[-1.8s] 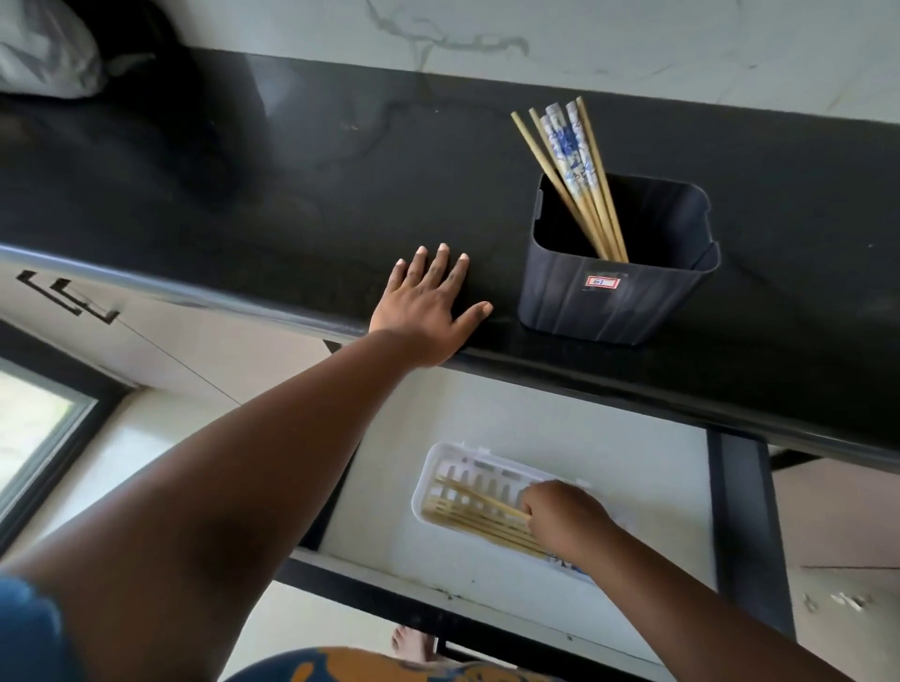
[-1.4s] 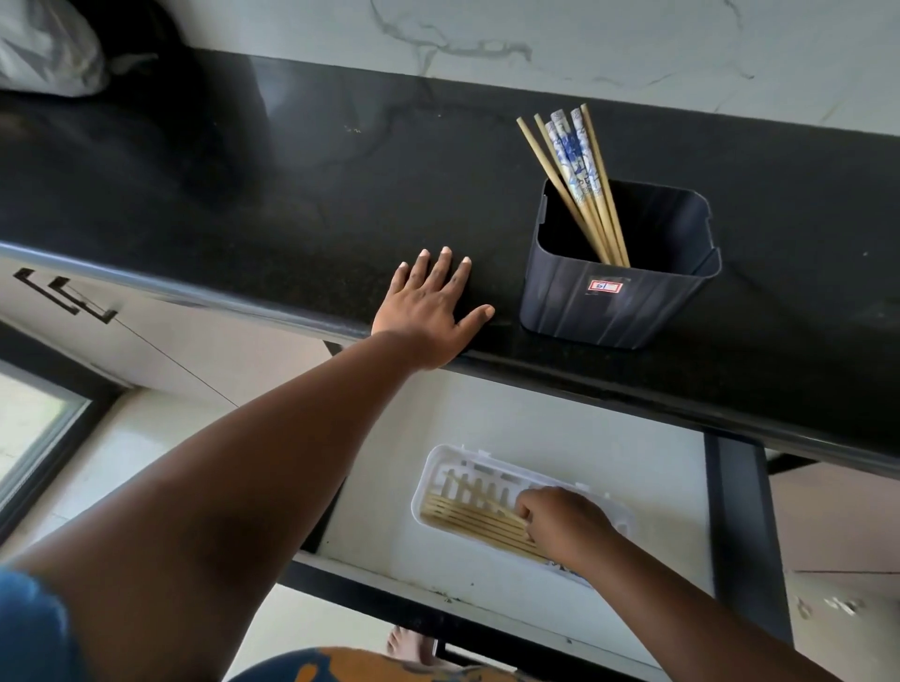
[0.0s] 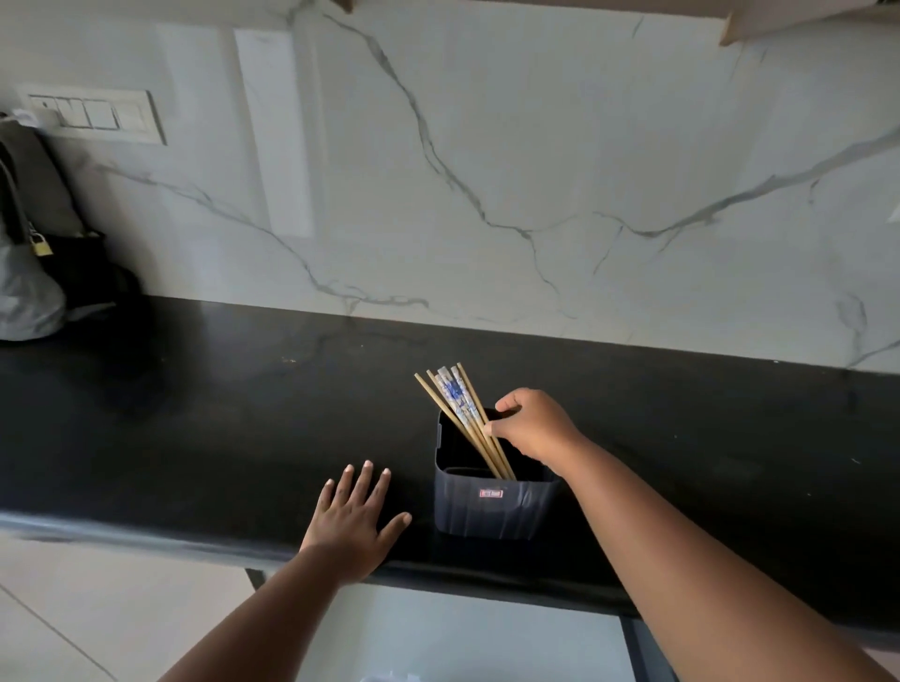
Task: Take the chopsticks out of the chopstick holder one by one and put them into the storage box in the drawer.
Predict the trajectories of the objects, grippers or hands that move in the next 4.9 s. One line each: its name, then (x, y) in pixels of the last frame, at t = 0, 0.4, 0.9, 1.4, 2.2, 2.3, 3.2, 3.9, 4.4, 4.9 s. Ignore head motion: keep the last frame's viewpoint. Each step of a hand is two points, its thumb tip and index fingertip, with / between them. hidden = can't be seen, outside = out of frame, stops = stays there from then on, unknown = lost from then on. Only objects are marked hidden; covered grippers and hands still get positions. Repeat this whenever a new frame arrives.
pair of wooden chopsticks with blue-white ends: (485, 423) (484, 423) (518, 353) (499, 320) (491, 360) (497, 369) (470, 549) outside hidden hidden
left hand: (403, 511)/(383, 464) (404, 511)/(383, 463) (406, 513)/(380, 459) (468, 380)/(497, 348) (495, 293)/(495, 295) (504, 304)/(501, 300) (398, 402)/(398, 431) (403, 517)/(392, 470) stops
right hand: (488, 425)/(496, 408) (482, 432)/(488, 407) (509, 331)/(514, 317) (493, 270)/(495, 262) (491, 311)/(488, 292) (493, 324)/(489, 305) (458, 544)/(458, 532) outside outside (476, 420)/(471, 413)

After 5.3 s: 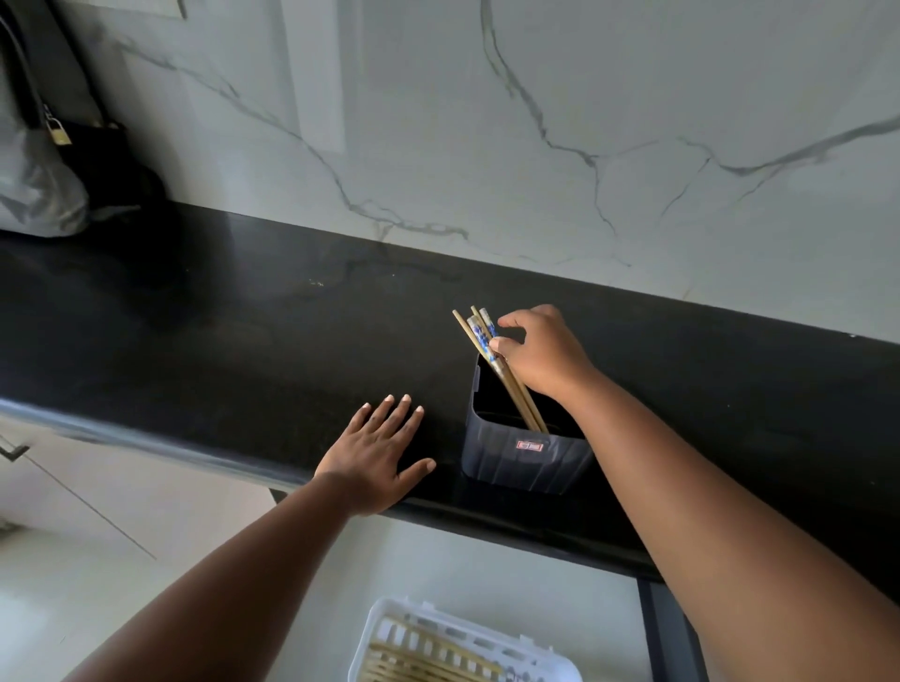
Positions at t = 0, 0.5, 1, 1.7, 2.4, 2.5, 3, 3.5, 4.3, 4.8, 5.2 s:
pair of wooden chopsticks with blue-white ends: (512, 373) (521, 368) (597, 272) (541, 274) (548, 331) (551, 336) (556, 348) (483, 546) outside hidden hidden
left hand: (432, 458)/(419, 401) (431, 458)/(420, 402) (431, 365)/(414, 343) (565, 262)/(565, 264) (568, 285)/(578, 289) (571, 290)/(581, 296) (565, 322)/(572, 316) (440, 358)/(413, 402) (432, 466)/(406, 418) stops
right hand: (494, 338)/(498, 324) (496, 330)/(497, 339) (613, 173)/(603, 179) (725, 18)/outside (559, 411)/(522, 401) (567, 413)/(525, 398) (544, 407)/(544, 408) (505, 608)/(509, 617) outside outside/(495, 675) (506, 506)/(512, 513)

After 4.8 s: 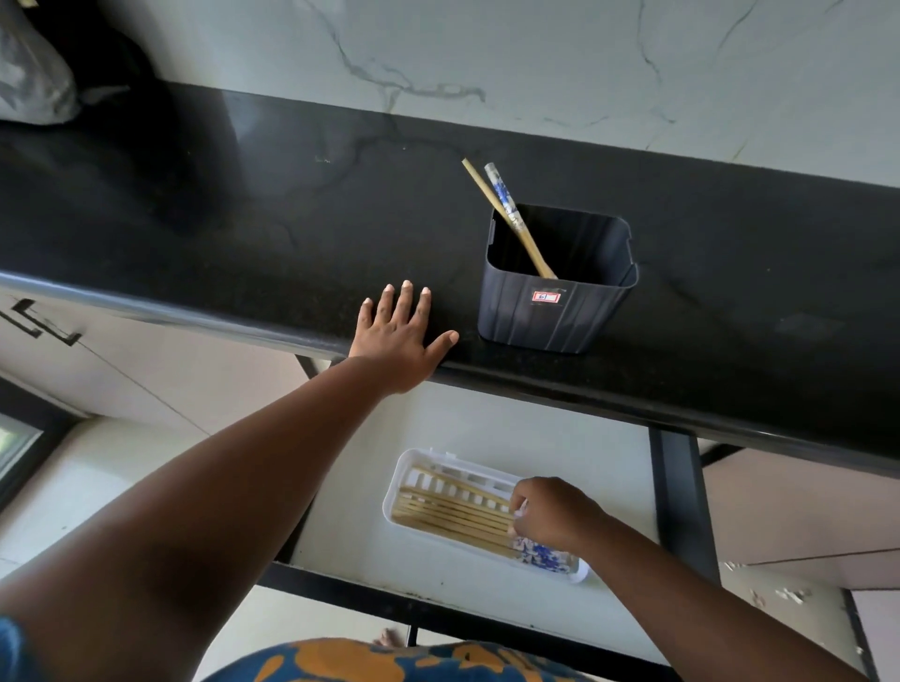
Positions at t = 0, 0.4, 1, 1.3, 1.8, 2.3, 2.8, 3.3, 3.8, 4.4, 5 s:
pair of wooden chopsticks with blue-white ends: (515, 224) (515, 224) (515, 224) (520, 230) (518, 229) (528, 229) (571, 173) outside outside outside outside
left hand: (451, 331)/(422, 287) (451, 332)/(422, 287) (452, 334)/(422, 289) (452, 335)/(423, 289) (452, 334)/(422, 289) (452, 335)/(423, 289) (452, 334)/(422, 289) (454, 302)/(422, 239) outside (591, 165)/(625, 161) outside
right hand: (513, 526)/(511, 509) (519, 349)/(525, 355) (547, 250)/(534, 245) (539, 244)/(526, 251) (529, 246)/(518, 257) (527, 250)/(521, 250) (558, 189)/(553, 183) outside outside outside outside

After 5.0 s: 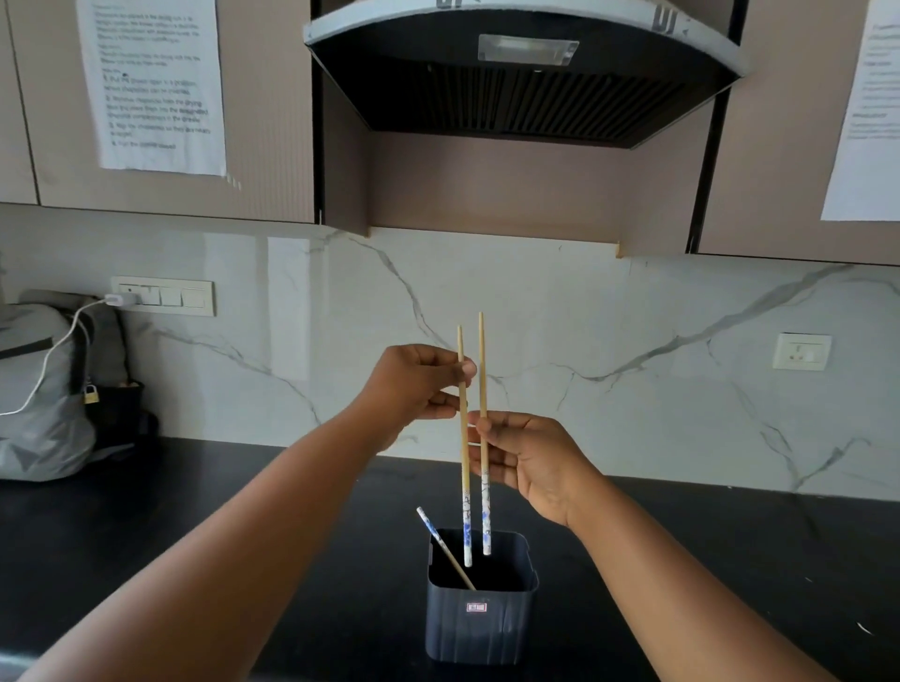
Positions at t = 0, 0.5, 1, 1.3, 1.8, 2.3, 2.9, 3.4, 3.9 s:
pair of wooden chopsticks with blue-white ends: (475, 440) (462, 462) (461, 597) outside outside hidden hidden hidden hidden
single wooden chopstick with blue-white end: (447, 551) (447, 551) (447, 551) (447, 551) (447, 551) (447, 551) (449, 553) (468, 482) (463, 457)
left hand: (473, 364)/(470, 368) (470, 378)/(463, 383) (447, 450)/(422, 488) (396, 582)/(384, 581) (393, 635)/(369, 592) (394, 633)/(370, 589) (391, 633)/(367, 588) (393, 637)/(367, 590) (465, 475)/(479, 464)
right hand: (474, 424)/(464, 422) (454, 455)/(448, 452) (455, 599)/(452, 607) outside outside outside (456, 561)/(468, 567) (459, 482)/(466, 492) (460, 430)/(461, 439)

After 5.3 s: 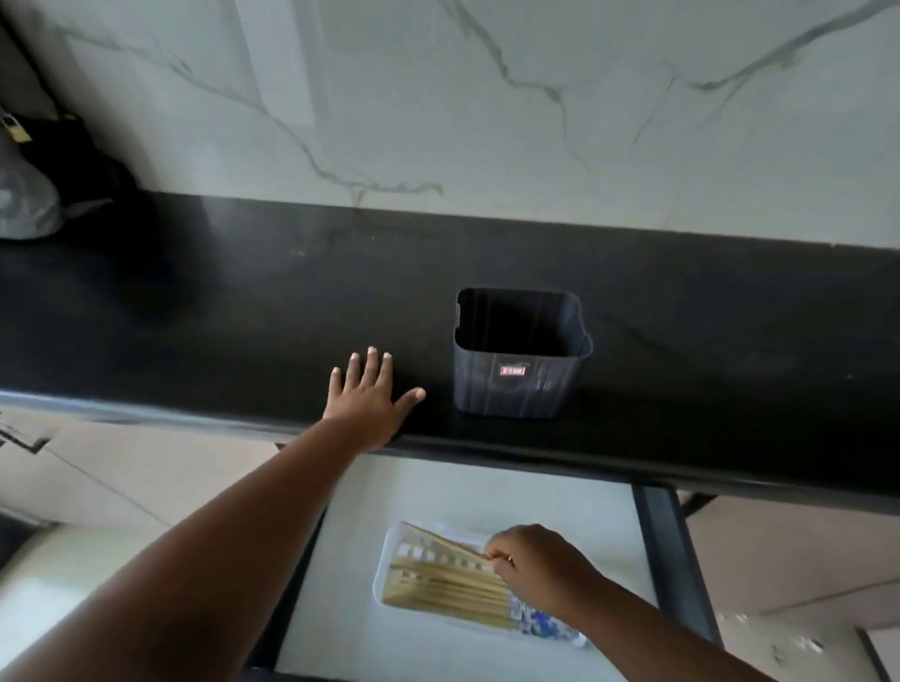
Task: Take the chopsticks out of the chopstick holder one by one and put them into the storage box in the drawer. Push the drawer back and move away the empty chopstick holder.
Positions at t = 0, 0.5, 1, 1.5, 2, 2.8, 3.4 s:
kitchen drawer with black handle: (471, 579) (471, 579) (471, 579) (483, 658) (484, 674) (480, 516) (487, 486)
left hand: (419, 385)/(385, 350) (418, 388)/(388, 349) (406, 429)/(383, 381) outside/(367, 623) outside (404, 556)/(390, 473) (485, 343)/(429, 283)
right hand: (494, 558)/(491, 566) (508, 580)/(483, 553) (510, 582)/(508, 549) outside outside (559, 579)/(581, 507) (549, 354)/(603, 309)

